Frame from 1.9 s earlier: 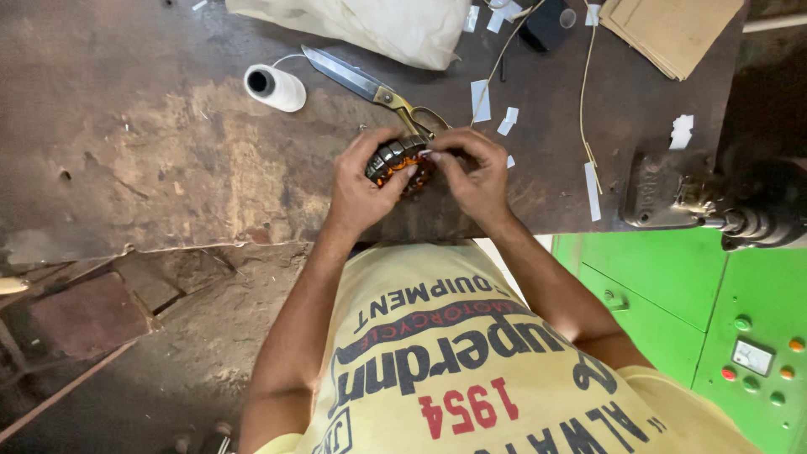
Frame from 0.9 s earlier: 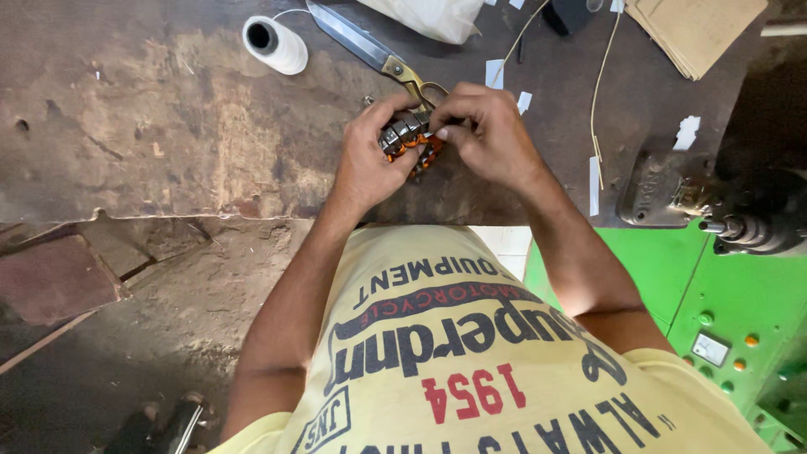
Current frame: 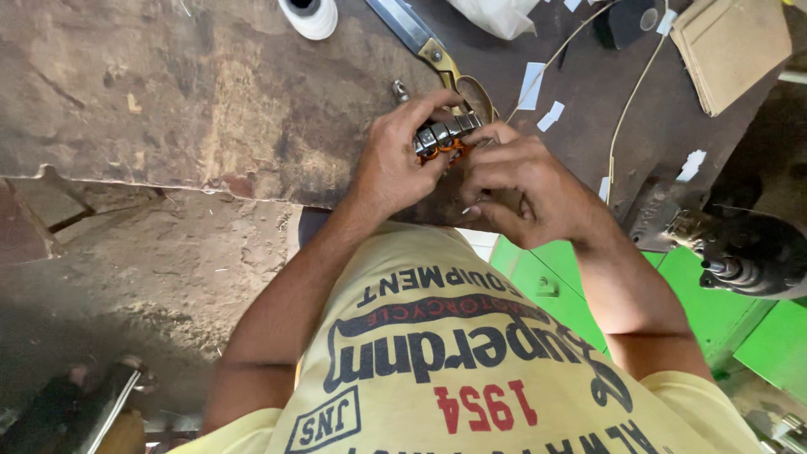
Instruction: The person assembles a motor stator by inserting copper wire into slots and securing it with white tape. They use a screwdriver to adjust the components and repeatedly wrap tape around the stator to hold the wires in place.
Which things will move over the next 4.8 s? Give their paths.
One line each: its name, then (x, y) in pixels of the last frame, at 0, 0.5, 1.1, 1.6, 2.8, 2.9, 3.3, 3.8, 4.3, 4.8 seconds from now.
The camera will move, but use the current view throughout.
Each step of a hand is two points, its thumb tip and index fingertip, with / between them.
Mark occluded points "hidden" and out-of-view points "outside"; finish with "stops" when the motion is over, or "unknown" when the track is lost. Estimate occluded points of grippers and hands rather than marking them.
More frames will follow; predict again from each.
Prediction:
motor stator with copper windings: (446, 136) (450, 138) (448, 143) (447, 151) (431, 146) (433, 145) (438, 139) (438, 139) (433, 141) (428, 145)
small white insulation strip: (468, 211) (483, 174) (459, 173) (486, 175) (527, 163) stops
left hand: (445, 149)/(456, 93) (447, 153)/(461, 95) (449, 155)/(459, 102) (447, 163)/(455, 111) (430, 149)/(427, 120) (431, 153)/(430, 120) (438, 151)/(446, 125) (437, 154)/(444, 126) (435, 150)/(439, 120) (436, 144)/(428, 123)
right hand: (479, 209)/(473, 204) (488, 174)/(485, 160) (470, 175)/(471, 149) (490, 177)/(496, 166) (566, 76)/(577, 53) (563, 85)/(591, 60) (449, 154)/(462, 142) (456, 151)/(465, 147) (454, 155)/(465, 150) (462, 148)/(469, 145)

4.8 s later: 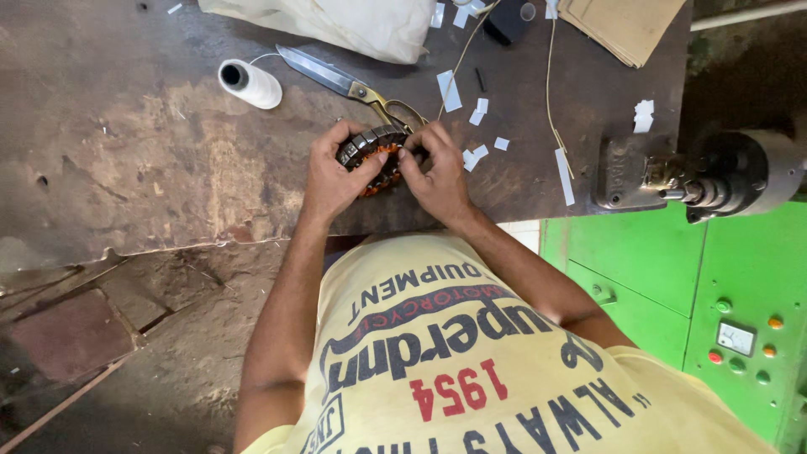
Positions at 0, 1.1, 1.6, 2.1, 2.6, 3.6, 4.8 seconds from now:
motor stator with copper windings: (376, 159) hidden (378, 157) (353, 140) (351, 139) (366, 136) (374, 142)
green-handled screwdriver: hidden hidden hidden hidden hidden (473, 180) (426, 89)
workbench tool drawer: hidden (552, 244) (540, 237) (520, 246) (501, 261) stops
left hand: (382, 156)/(371, 142) (442, 192)/(432, 170) (409, 145)/(380, 115) (364, 122)/(350, 95) (356, 126)/(343, 105) (380, 144)/(363, 120) (382, 149)/(369, 128)
right hand: (405, 153)/(411, 149) (558, 211)/(546, 205) (530, 251)/(523, 243) (506, 298)/(499, 287) (534, 277)/(540, 272) (480, 183)/(484, 172) (420, 107)/(413, 84)

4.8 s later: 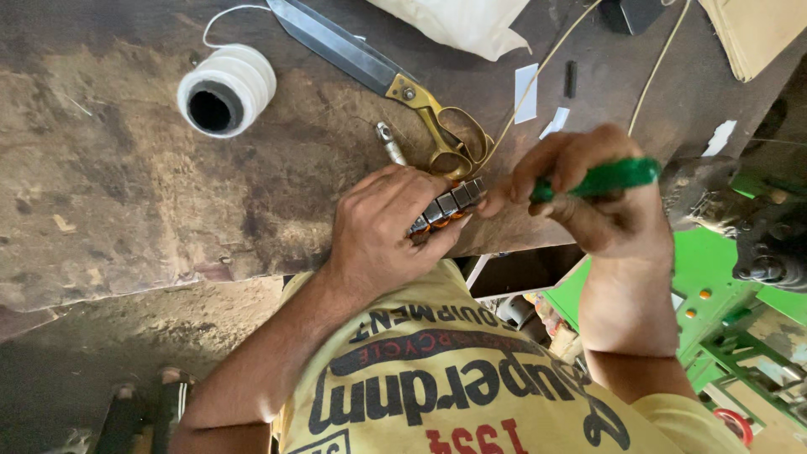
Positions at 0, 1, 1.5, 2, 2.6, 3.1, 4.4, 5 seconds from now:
motor stator with copper windings: (448, 207) (450, 207) (455, 206) (463, 203) (464, 204) (463, 206) (461, 206) (468, 202)
green-handled screwdriver: (567, 187) (578, 208) (578, 203) (555, 240) (597, 178) (605, 181) (598, 174) (595, 153)
left hand: (457, 215)/(444, 187) (461, 215)/(447, 185) (464, 213)/(452, 185) (465, 220)/(453, 188) (475, 221)/(457, 189) (472, 223)/(454, 191) (466, 221)/(453, 187) (467, 219)/(458, 185)
right hand: (541, 195)/(556, 183) (564, 220)/(594, 192) (543, 216)/(606, 173) (523, 219)/(550, 211) (584, 179)/(623, 147) (588, 175)/(628, 155) (616, 185)/(614, 159) (598, 160)/(597, 146)

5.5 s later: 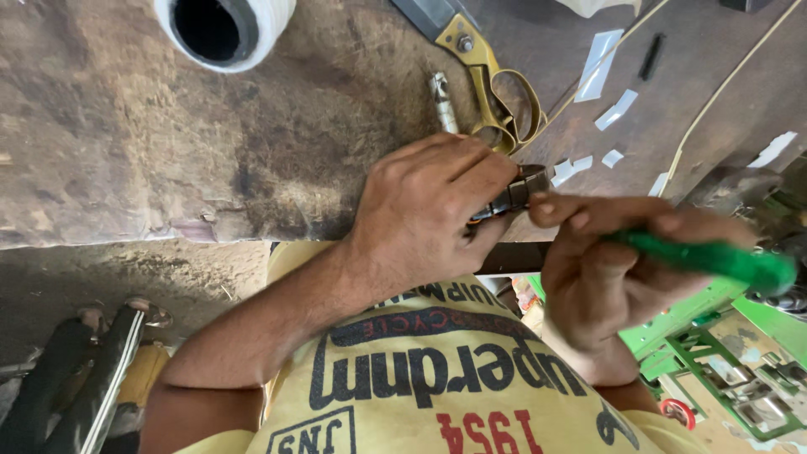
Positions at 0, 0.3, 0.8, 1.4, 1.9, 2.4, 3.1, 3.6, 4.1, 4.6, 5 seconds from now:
motor stator with copper windings: (511, 195) (523, 189) (523, 190) (518, 194) (514, 196) (513, 194) (488, 202) (463, 209) (464, 212) (470, 213) (476, 213)
green-handled screwdriver: (656, 248) (672, 234) (666, 193) (700, 191) (721, 160) (656, 219) (651, 140) stops
small white insulation square: (612, 158) (612, 158) (612, 158) (612, 158) (612, 158) (612, 158) (612, 158) (558, 195) (497, 238) (501, 231) (502, 233)
left hand: (506, 208)/(506, 173) (516, 200)/(509, 177) (532, 209)/(508, 179) (527, 203)/(509, 179) (521, 196)/(509, 179) (521, 194)/(505, 172) (501, 208)/(495, 174) (466, 226)/(473, 193) (463, 236)/(473, 195) (465, 236)/(480, 194) (471, 238)/(483, 194)
right hand: (630, 239)/(677, 209) (609, 238)/(669, 208) (626, 203)/(647, 183) (699, 201)/(719, 175) (715, 163)/(723, 122) (641, 217)/(670, 188) (677, 141)/(671, 140) (568, 245)/(559, 245) (499, 242)/(501, 249) (493, 234)/(505, 243) (488, 231)/(502, 237)

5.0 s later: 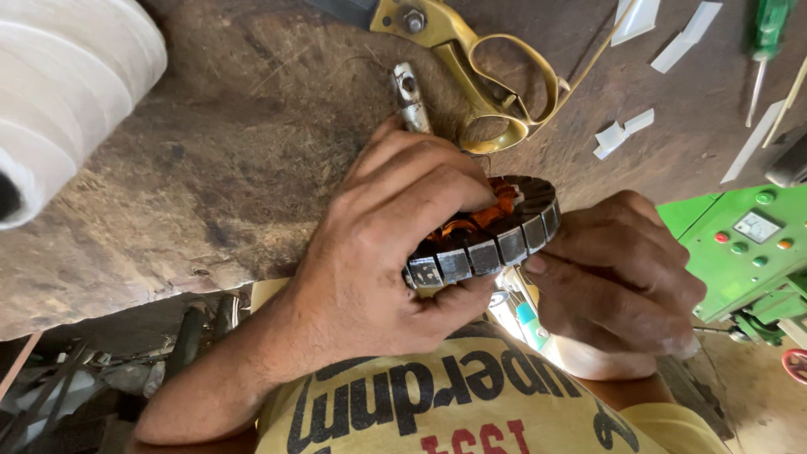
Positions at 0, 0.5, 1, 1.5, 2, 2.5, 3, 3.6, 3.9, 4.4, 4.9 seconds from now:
motor stator with copper windings: (484, 235) (495, 237) (498, 254) (498, 250) (491, 233) (482, 241) (483, 245) (477, 245) (478, 245) (487, 248) (487, 255)
small white insulation strip: (639, 121) (639, 121) (639, 121) (639, 121) (625, 132) (620, 175) (564, 230) (492, 257) (494, 263) (503, 276) hidden
small white insulation square: (520, 266) (530, 278) (538, 288) (534, 278) hidden hidden hidden hidden hidden hidden hidden
left hand: (484, 265)/(487, 213) (488, 269)/(485, 216) (480, 294)/(484, 223) (493, 293)/(485, 221) (510, 259)/(491, 206) (488, 265)/(505, 215) (493, 263)/(511, 212) (480, 266)/(497, 224) (475, 268)/(491, 230) (491, 282)/(502, 232) (474, 288)/(505, 225)
right hand: (509, 246)/(527, 257) (533, 265)/(585, 240) (554, 258)/(665, 244) (541, 248)/(616, 219) (652, 137)/(650, 125) (587, 205)/(630, 178) (575, 240)/(575, 242) (501, 264)/(515, 272) (501, 267)/(517, 275) (498, 263)/(522, 271) (530, 278)/(625, 236)

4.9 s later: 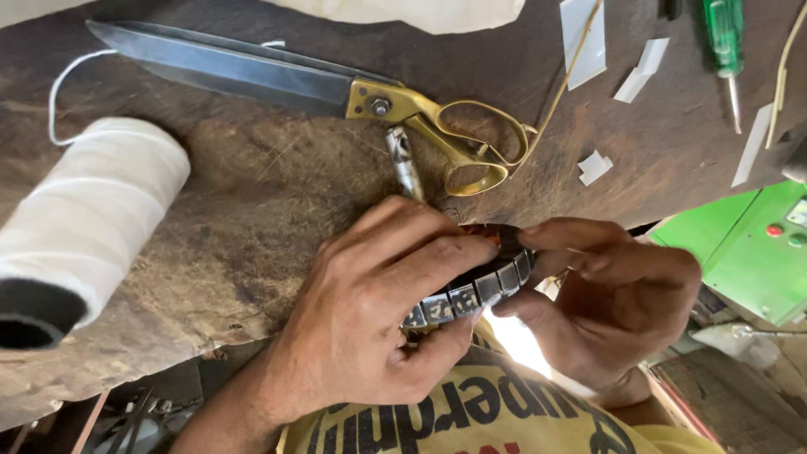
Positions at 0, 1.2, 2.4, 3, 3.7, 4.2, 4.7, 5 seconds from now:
motor stator with copper windings: (470, 280) (451, 267) (461, 269) (471, 260) (455, 270) (460, 275) (469, 271) (466, 268)
green-handled screwdriver: (726, 57) outside (598, 404) (788, 282) (750, 109) stops
small white insulation piece: (594, 166) (594, 166) (594, 166) (594, 166) (578, 178) (661, 165) (498, 283) (496, 291)
left hand: (462, 313)/(481, 250) (450, 266)/(467, 232) (438, 274)/(472, 242) (464, 261)/(482, 231) (451, 290)/(469, 241) (449, 313)/(479, 248) (464, 297)/(484, 246) (455, 290)/(479, 250)
right hand: (516, 298)/(604, 248) (757, 254)/outside (571, 375)/(562, 369) (710, 247)/(745, 239) (576, 159)/(573, 162) (680, 152)/(673, 145) (501, 283)/(516, 298) (499, 301)/(515, 306)

